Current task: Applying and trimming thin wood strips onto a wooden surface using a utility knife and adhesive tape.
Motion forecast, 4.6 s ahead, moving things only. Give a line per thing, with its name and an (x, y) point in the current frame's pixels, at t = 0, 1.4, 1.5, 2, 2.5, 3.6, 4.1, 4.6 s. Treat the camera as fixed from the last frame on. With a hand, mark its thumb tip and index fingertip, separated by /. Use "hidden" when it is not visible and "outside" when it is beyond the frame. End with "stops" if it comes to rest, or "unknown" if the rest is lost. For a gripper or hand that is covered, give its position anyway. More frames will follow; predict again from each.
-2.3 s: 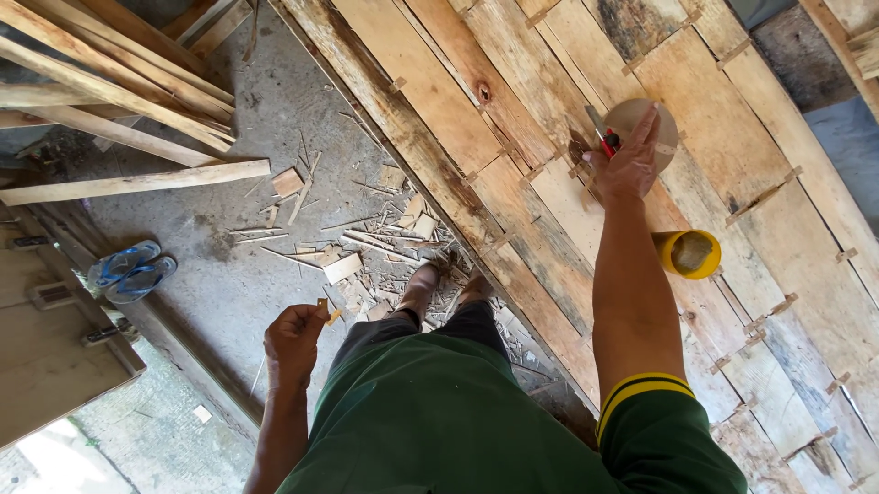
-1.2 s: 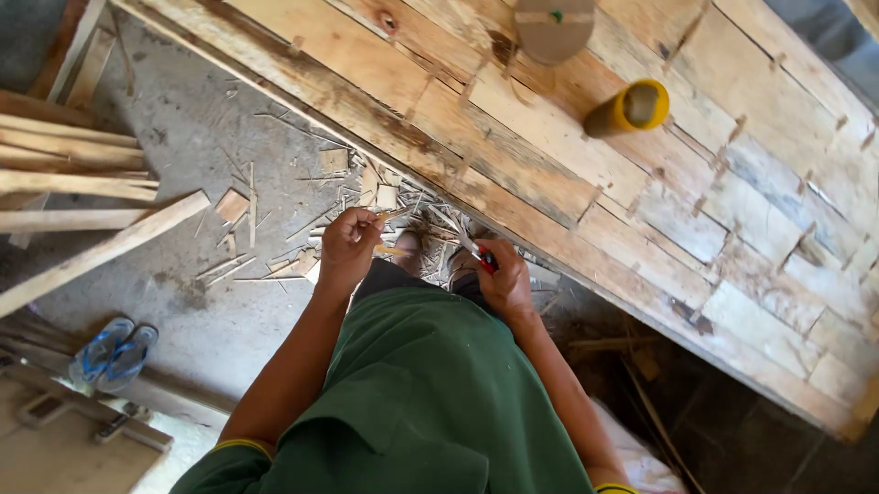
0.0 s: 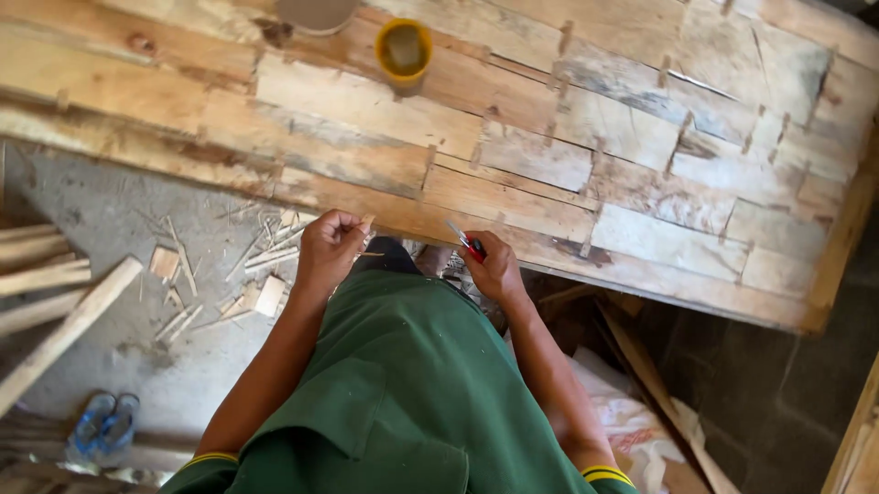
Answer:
red utility knife: (471, 247) (505, 269) (520, 264) (683, 295) (796, 286) (838, 259) (828, 270) (819, 204)
strip of brown tape: (367, 233) (438, 183) (445, 182) (606, 251) (751, 276) (791, 267) (747, 226) (761, 232)
left hand: (367, 223)/(364, 226) (442, 175)/(440, 175) (447, 176)/(443, 175) (607, 236)/(602, 236) (736, 279)/(731, 280) (780, 256)/(778, 252) (761, 224)/(737, 218) (766, 225)/(760, 231)
right hand: (462, 248)/(466, 234) (496, 268)/(504, 259) (511, 265)/(520, 254) (674, 299)/(677, 287) (773, 284)/(797, 259) (827, 258)/(846, 246) (806, 277)/(827, 267) (802, 215)/(820, 197)

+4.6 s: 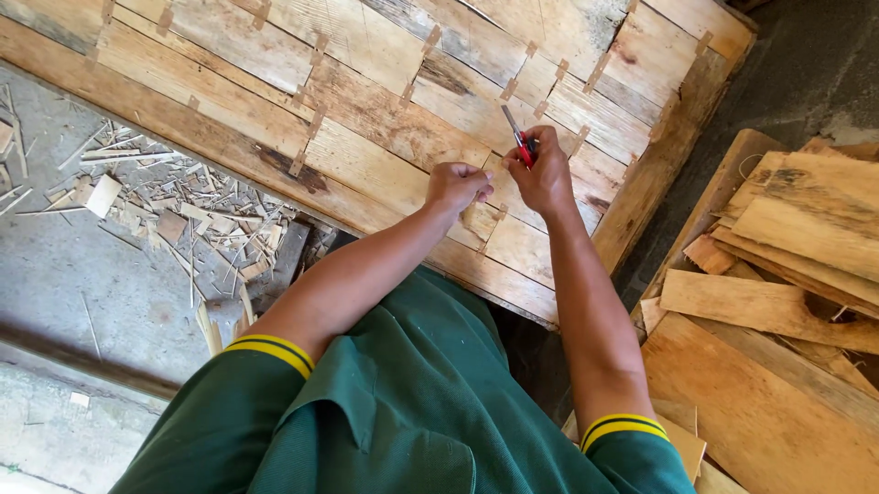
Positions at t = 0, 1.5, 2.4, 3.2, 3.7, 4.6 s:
red utility knife: (525, 148) (490, 136) (526, 106) (527, 146) (517, 163) (568, 202)
strip of brown tape: (489, 182) (492, 165) (492, 144) (476, 181) (477, 171) (439, 158)
left hand: (492, 173)/(490, 181) (487, 158)/(485, 167) (488, 158)/(483, 165) (481, 158)/(479, 161) (478, 154)/(482, 157) (430, 135)/(437, 143)
right hand: (507, 158)/(526, 139) (492, 143)/(502, 114) (493, 130)/(531, 107) (529, 158)/(536, 140) (520, 175)/(525, 158) (548, 198)/(568, 189)

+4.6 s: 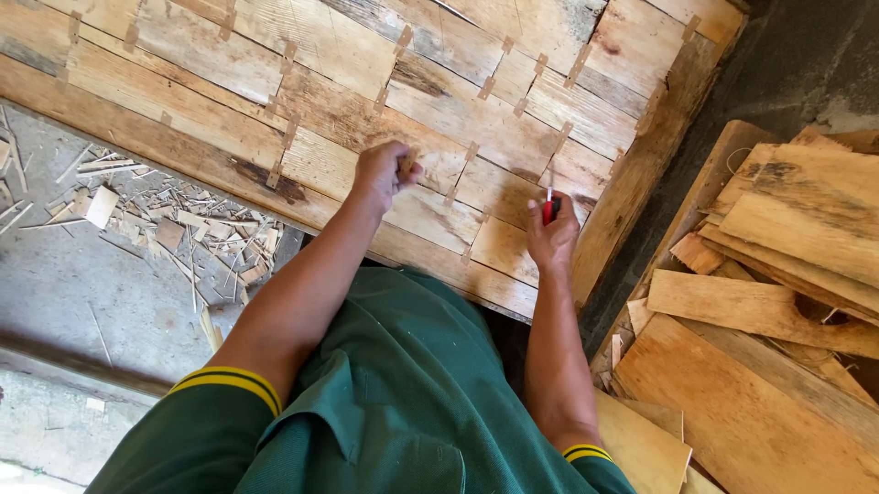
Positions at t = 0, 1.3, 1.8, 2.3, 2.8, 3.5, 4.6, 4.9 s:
red utility knife: (551, 206) (549, 245) (623, 211) (606, 192) (598, 192) (625, 191) (623, 224) (612, 242)
strip of brown tape: (416, 167) (513, 234) (584, 224) (587, 221) (584, 219) hidden (576, 249) (576, 245)
left hand: (405, 144)/(412, 152) (518, 242)/(510, 234) (580, 227)/(576, 229) (589, 230)/(579, 238) (583, 226)/(575, 236) (581, 229)/(571, 240) (582, 230)/(578, 230) (579, 226)/(581, 229)
right hand: (530, 203)/(551, 193) (531, 242)/(541, 243) (605, 215)/(618, 211) (595, 207)/(612, 192) (589, 208)/(606, 194) (594, 209)/(626, 200) (604, 225)/(630, 225) (607, 255)/(621, 242)

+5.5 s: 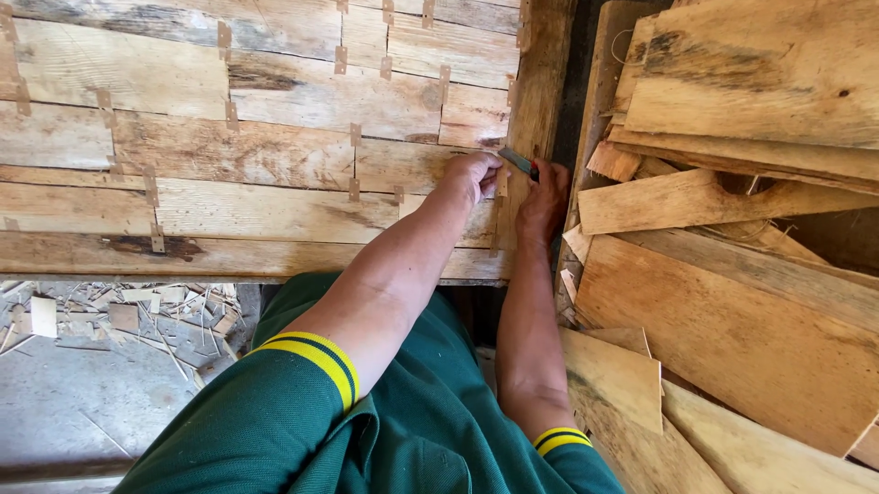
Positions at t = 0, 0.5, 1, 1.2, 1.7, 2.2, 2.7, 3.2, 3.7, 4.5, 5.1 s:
red utility knife: (529, 169) (531, 169) (526, 173) (531, 176) (532, 142) (452, 209) (441, 225) (445, 197) (449, 138) (442, 131) (455, 109)
strip of brown tape: (501, 182) (500, 180) (500, 180) (485, 176) (378, 183) (383, 237) (404, 249) (421, 230) (442, 156) (440, 153) (439, 145)
left hand: (498, 161)/(500, 162) (497, 159)/(501, 161) (496, 161)/(500, 162) (484, 158)/(488, 161) (360, 161)/(372, 168) (388, 217)/(385, 212) (410, 236)/(408, 234) (431, 208)/(427, 217) (441, 158)/(441, 175) (439, 159)/(437, 175) (436, 152)/(439, 175)
right hand: (533, 185)/(536, 161) (535, 192)/(537, 166) (528, 190)/(531, 166) (533, 194)/(540, 173) (499, 152)/(536, 142) (437, 209)/(446, 210) (417, 232)/(417, 220) (432, 205)/(438, 204) (442, 145)/(450, 137) (439, 141)/(449, 127) (432, 136)/(459, 114)

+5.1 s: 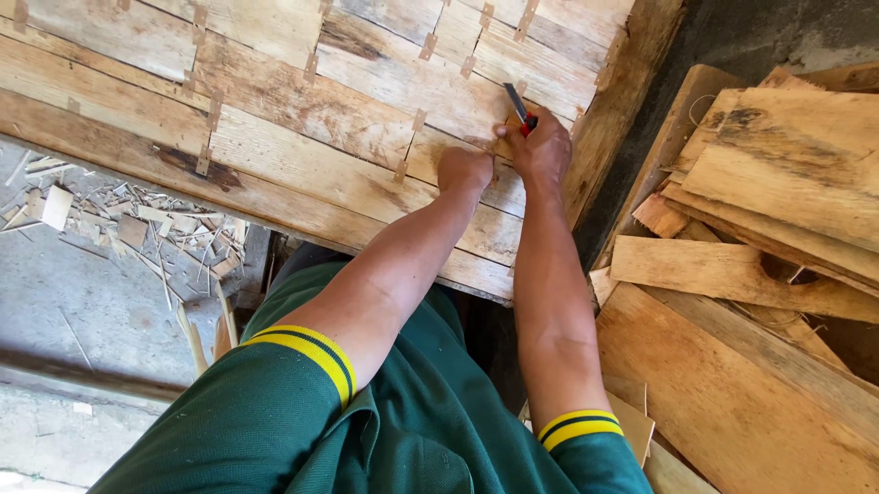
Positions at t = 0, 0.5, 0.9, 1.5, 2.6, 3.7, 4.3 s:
red utility knife: (525, 118) (517, 129) (516, 127) (528, 153) (520, 166) (514, 139) (347, 194)
strip of brown tape: (497, 148) (492, 168) (496, 160) (492, 171) (489, 161) (229, 220) (252, 248)
left hand: (492, 154)/(488, 176) (476, 139)/(487, 161) (495, 158)/(492, 161) (495, 159)/(494, 164) (493, 150)/(496, 151) (218, 212)/(220, 214) (254, 228)/(258, 229)
right hand: (494, 137)/(526, 125) (489, 152)/(528, 128) (492, 148)/(530, 128) (527, 167)/(537, 148) (519, 182)/(528, 160) (480, 154)/(521, 146) (331, 207)/(352, 199)

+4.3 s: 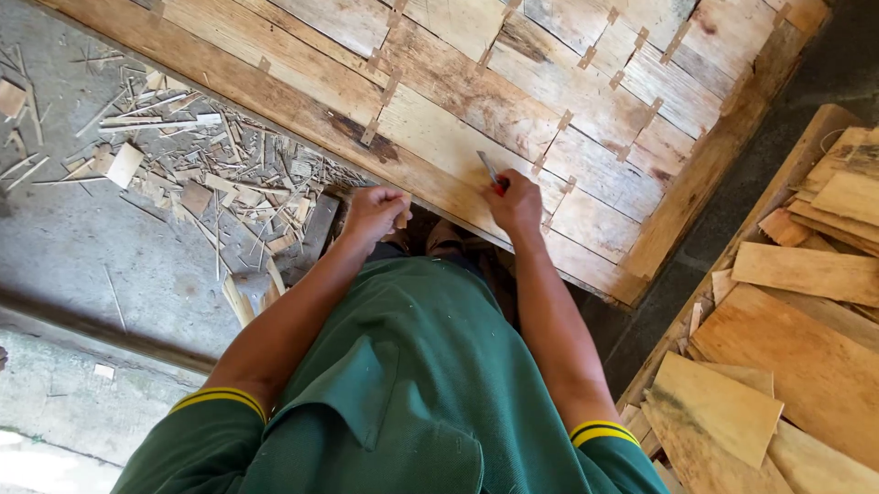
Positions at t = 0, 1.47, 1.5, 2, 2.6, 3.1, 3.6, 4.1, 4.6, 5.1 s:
red utility knife: (496, 178) (473, 170) (473, 170) (459, 167) (473, 157) (481, 151) (475, 163) (480, 192) (471, 193) (478, 202)
strip of brown tape: (401, 218) (454, 189) (454, 190) (453, 184) (454, 178) (452, 181) (456, 186) (452, 196) stops
left hand: (408, 199)/(408, 201) (457, 186)/(456, 194) (457, 186)/(455, 196) (451, 178)/(450, 196) (455, 178)/(450, 197) (438, 164)/(444, 189) (453, 183)/(454, 186) (452, 190)/(448, 191) stops
right hand: (480, 189)/(498, 184) (459, 177)/(467, 167) (459, 177)/(467, 167) (456, 174)/(463, 161) (459, 176)/(480, 153) (458, 169)/(486, 153) (457, 180)/(483, 148) (486, 206)/(486, 187) (475, 208)/(474, 188) (484, 215)/(483, 197)

